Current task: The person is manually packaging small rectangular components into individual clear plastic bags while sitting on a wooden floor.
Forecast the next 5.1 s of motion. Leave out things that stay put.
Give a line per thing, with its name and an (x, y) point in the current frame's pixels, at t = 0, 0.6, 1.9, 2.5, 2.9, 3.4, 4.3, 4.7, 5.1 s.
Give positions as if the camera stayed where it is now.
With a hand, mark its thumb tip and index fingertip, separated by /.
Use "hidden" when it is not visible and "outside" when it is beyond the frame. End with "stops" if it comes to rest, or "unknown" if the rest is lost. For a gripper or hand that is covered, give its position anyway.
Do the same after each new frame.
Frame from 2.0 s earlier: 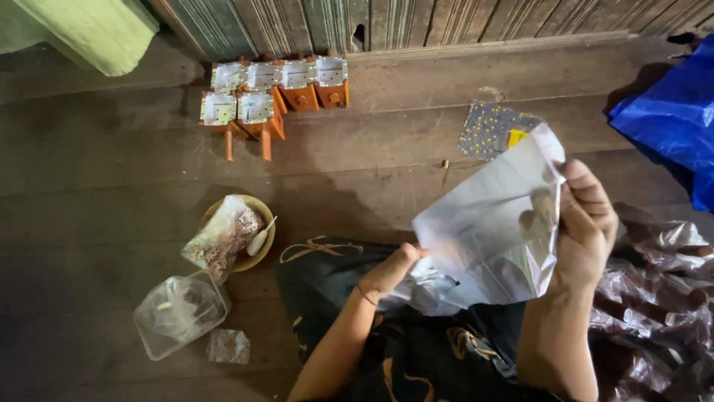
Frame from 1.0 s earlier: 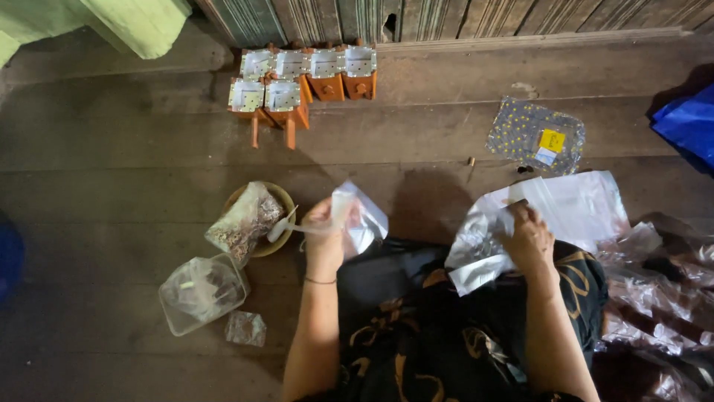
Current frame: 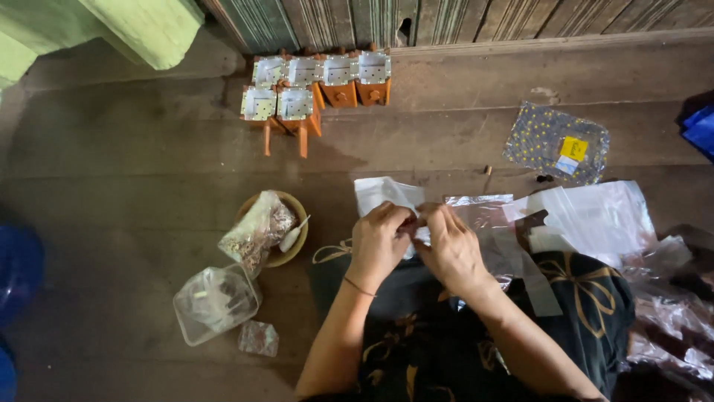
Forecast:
clear plastic bag: (388, 199) (406, 204) (415, 243) (419, 241) (451, 246) (401, 247) (390, 219) (390, 225) (414, 236)
orange wooden block with metal top and handle: (374, 76) (374, 76) (404, 171) (406, 172) (482, 153) (434, 247) (403, 248) (412, 234) (412, 234)
left hand: (406, 226)/(411, 219) (385, 216)/(385, 215) (412, 278)/(406, 284) (398, 253)/(403, 268) (390, 246)/(401, 255) (368, 254)/(380, 267) (366, 230)/(372, 230) (384, 239)/(385, 234) (476, 281)/(474, 274)
right hand: (413, 240)/(421, 223) (408, 144)/(411, 131) (404, 165)/(418, 150) (424, 184)/(423, 179) (488, 192)/(497, 189) (455, 278)/(460, 265) (442, 246)/(439, 240) (449, 253)/(449, 237) (454, 253)/(456, 249)

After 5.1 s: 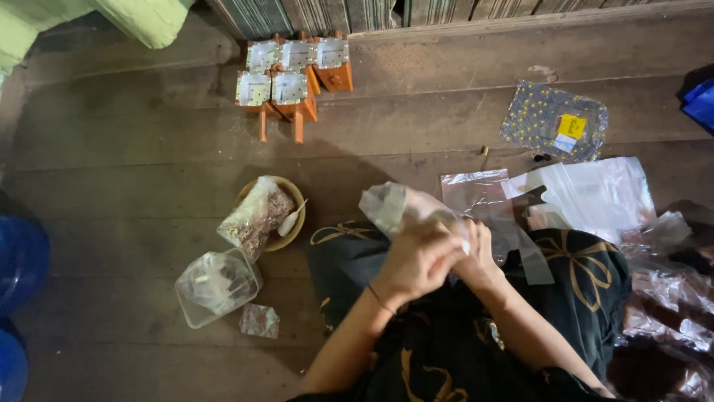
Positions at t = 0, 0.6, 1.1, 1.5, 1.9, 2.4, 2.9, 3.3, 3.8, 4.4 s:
clear plastic bag: (407, 212) (438, 198) (444, 215) (447, 217) (451, 207) (434, 209) (434, 209) (428, 207) (427, 212) (423, 213)
orange wooden block with metal top and handle: (407, 212) (431, 186) (432, 214) (441, 215) (447, 206) (437, 213) (436, 208) (429, 211) stops
left hand: (466, 251)/(465, 245) (442, 248)/(425, 238) (424, 225)/(403, 206) (419, 204)/(414, 202) (417, 198)/(417, 198) (404, 187)/(406, 189) (421, 191)/(421, 171) (422, 203)/(416, 182) (418, 197)/(418, 185) (415, 199)/(421, 191)
right hand: (448, 230)/(450, 226) (447, 212)/(444, 209) (430, 229)/(431, 217) (472, 219)/(490, 215) (490, 183)/(480, 177) (448, 204)/(455, 197) (416, 181)/(418, 180) (438, 184)/(437, 175) (425, 208)/(426, 201) (428, 200)/(427, 200)

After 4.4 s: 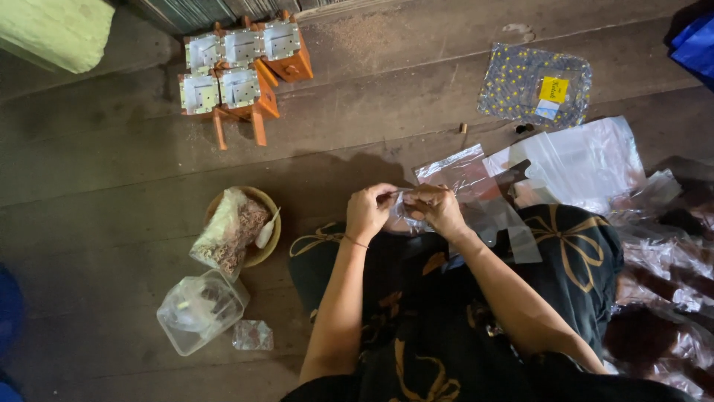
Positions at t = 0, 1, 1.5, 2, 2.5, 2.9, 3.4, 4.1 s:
left hand: (394, 198)/(400, 189) (379, 198)/(376, 199) (384, 189)/(386, 190) (399, 192)/(385, 164) (397, 198)/(387, 175) (389, 196)/(380, 178) (399, 203)/(397, 189) (393, 201)/(394, 198)
right hand: (406, 202)/(405, 202) (434, 213)/(432, 204) (417, 188)/(417, 187) (394, 191)/(397, 190) (404, 187)/(396, 182) (405, 211)/(401, 203) (406, 189)/(399, 180) (410, 200)/(407, 200)

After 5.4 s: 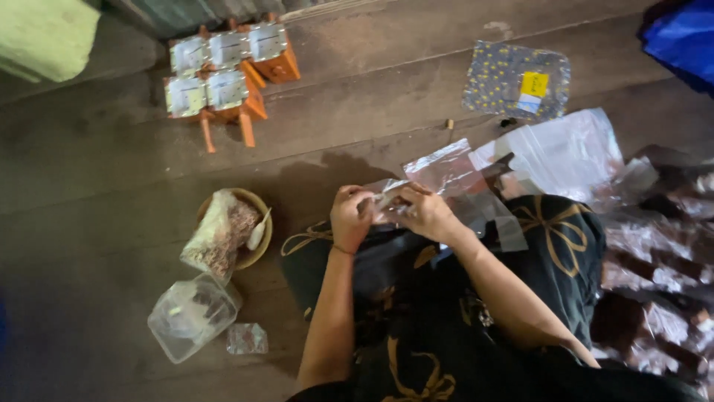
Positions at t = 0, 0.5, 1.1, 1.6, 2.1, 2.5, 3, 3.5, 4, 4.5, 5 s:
clear plastic bag: (387, 203) (701, 180) hidden hidden hidden hidden hidden hidden hidden hidden hidden
clear plastic bag: (460, 188) (460, 188) (463, 193) (459, 198) (439, 230) (440, 209) (386, 222) (384, 210) (379, 207) (398, 175) (359, 191)
orange wooden block with metal top and handle: (389, 208) (706, 198) hidden hidden hidden hidden hidden hidden hidden hidden hidden
left hand: (370, 200)/(370, 196) (363, 196)/(360, 189) (445, 212)/(416, 202) (436, 208)/(455, 181) (372, 210)/(388, 174) (406, 221)/(422, 203) (410, 219)/(402, 224) (328, 206)/(322, 204) (373, 204)/(376, 200) (312, 205)/(318, 196) (350, 234)/(352, 227)
right hand: (390, 212)/(390, 199) outside unknown

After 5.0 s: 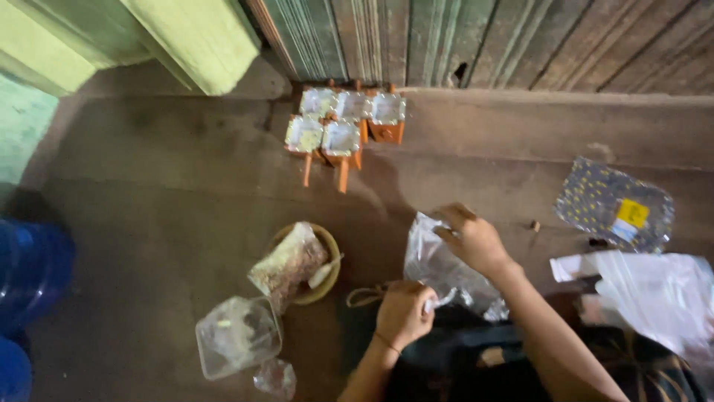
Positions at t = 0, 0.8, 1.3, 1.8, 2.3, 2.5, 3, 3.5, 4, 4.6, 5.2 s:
clear plastic bag: (446, 268) (441, 260) (468, 273) (511, 298) (519, 325) (495, 320) (465, 314) (504, 323) (526, 297) (476, 291) (491, 297)
orange wooden block with metal top and handle: (341, 143) (397, 182) (542, 261) (544, 265) (647, 314) (561, 330) (489, 309) (492, 301) (518, 296) (479, 294) (494, 300)
left hand: (426, 308)/(431, 302) (444, 290)/(425, 294) (441, 279)/(440, 289) (494, 305)/(488, 307) (497, 316)/(489, 311) (492, 311)/(487, 307) (484, 308)/(488, 307) outside/(545, 376) (490, 340)/(458, 304) (501, 313)/(454, 286) (490, 298)/(465, 302)
right hand: (437, 232)/(435, 212) (416, 204)/(409, 186) (564, 285)/(566, 271) (540, 295)/(574, 266) (660, 363)/(652, 335) (587, 382)/(588, 359) (525, 335)/(528, 303) (534, 339)/(538, 306) (532, 327)/(542, 320) (498, 298)/(496, 293) (519, 319)/(544, 308)

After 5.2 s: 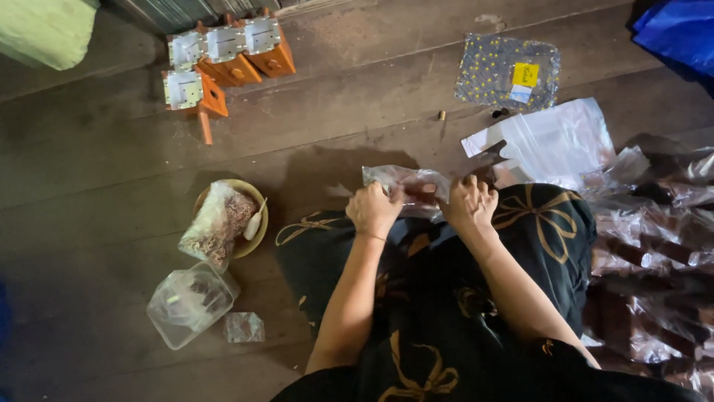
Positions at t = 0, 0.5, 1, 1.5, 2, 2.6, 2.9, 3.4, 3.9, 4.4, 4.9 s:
clear plastic bag: (408, 190) (417, 185) (430, 179) (407, 181) (414, 178) (410, 184) (404, 187) (397, 190) (397, 192) (402, 191) (392, 188)
orange wooden block with metal top and handle: (415, 192) (417, 186) (430, 181) (410, 180) (417, 180) (413, 185) (406, 191) (398, 193) (399, 194) (404, 192) (393, 191)
left hand: (402, 189)/(385, 201) (372, 182)/(378, 185) (405, 182)/(408, 184) (383, 167)/(379, 162) (399, 171)/(402, 153) (396, 187)/(397, 155) (389, 183)/(384, 162) (383, 175)/(391, 161) (386, 181)/(390, 177) (385, 179)/(389, 179) (372, 176)/(373, 169)
right hand: (440, 202)/(459, 185) (460, 182)/(466, 182) (470, 155)/(467, 158) (421, 160)/(425, 158) (416, 156)/(416, 152) (407, 167)/(399, 163) (408, 172)/(403, 168) (407, 197)/(397, 175) (402, 181)/(409, 186) (404, 182)/(402, 183) (413, 179)/(401, 160)

